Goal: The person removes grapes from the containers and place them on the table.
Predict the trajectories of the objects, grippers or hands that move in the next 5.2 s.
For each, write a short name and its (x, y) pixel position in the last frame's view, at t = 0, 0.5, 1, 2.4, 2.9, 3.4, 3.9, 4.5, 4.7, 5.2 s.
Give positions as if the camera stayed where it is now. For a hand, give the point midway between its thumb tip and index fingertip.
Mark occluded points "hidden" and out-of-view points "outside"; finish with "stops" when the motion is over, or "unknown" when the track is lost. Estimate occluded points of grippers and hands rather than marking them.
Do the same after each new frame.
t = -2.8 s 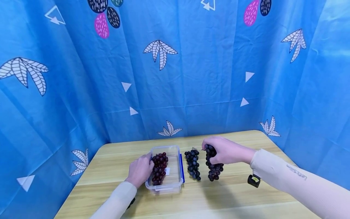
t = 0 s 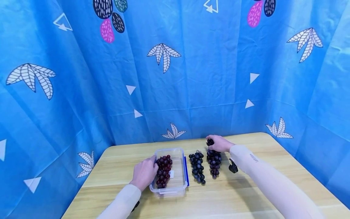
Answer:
right hand: (205, 144) (208, 143) (210, 150) (213, 158) (214, 159) (209, 153) (207, 153) (208, 153) (206, 151) (196, 146)

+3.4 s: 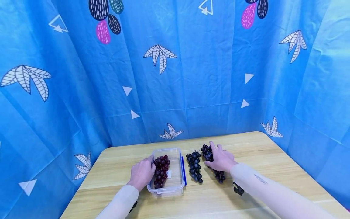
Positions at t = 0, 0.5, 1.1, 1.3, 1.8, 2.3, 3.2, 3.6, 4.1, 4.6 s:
right hand: (206, 152) (204, 153) (205, 152) (203, 150) (193, 145) (174, 146) (158, 154) (156, 158) (156, 165) (157, 165)

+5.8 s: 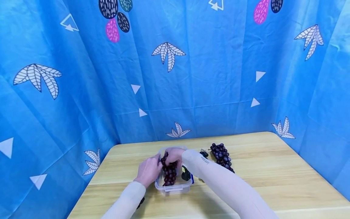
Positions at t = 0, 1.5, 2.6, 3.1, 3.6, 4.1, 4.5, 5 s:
red grape bunch: (170, 168) (177, 160) (198, 149) (214, 148) (229, 151) (241, 153) (251, 156) (249, 159)
right hand: (164, 163) (170, 149) (192, 137) (209, 136) (225, 139) (236, 142) (245, 146) (241, 148)

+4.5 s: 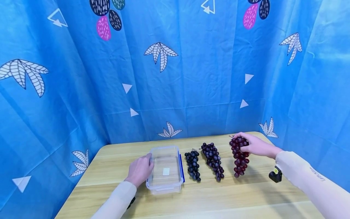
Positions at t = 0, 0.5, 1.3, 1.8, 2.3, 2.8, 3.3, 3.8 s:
red grape bunch: (240, 155) (238, 158) (231, 157) stops
right hand: (235, 145) (231, 147) (225, 146) (223, 147) (224, 145) (226, 150) (225, 154) (228, 154)

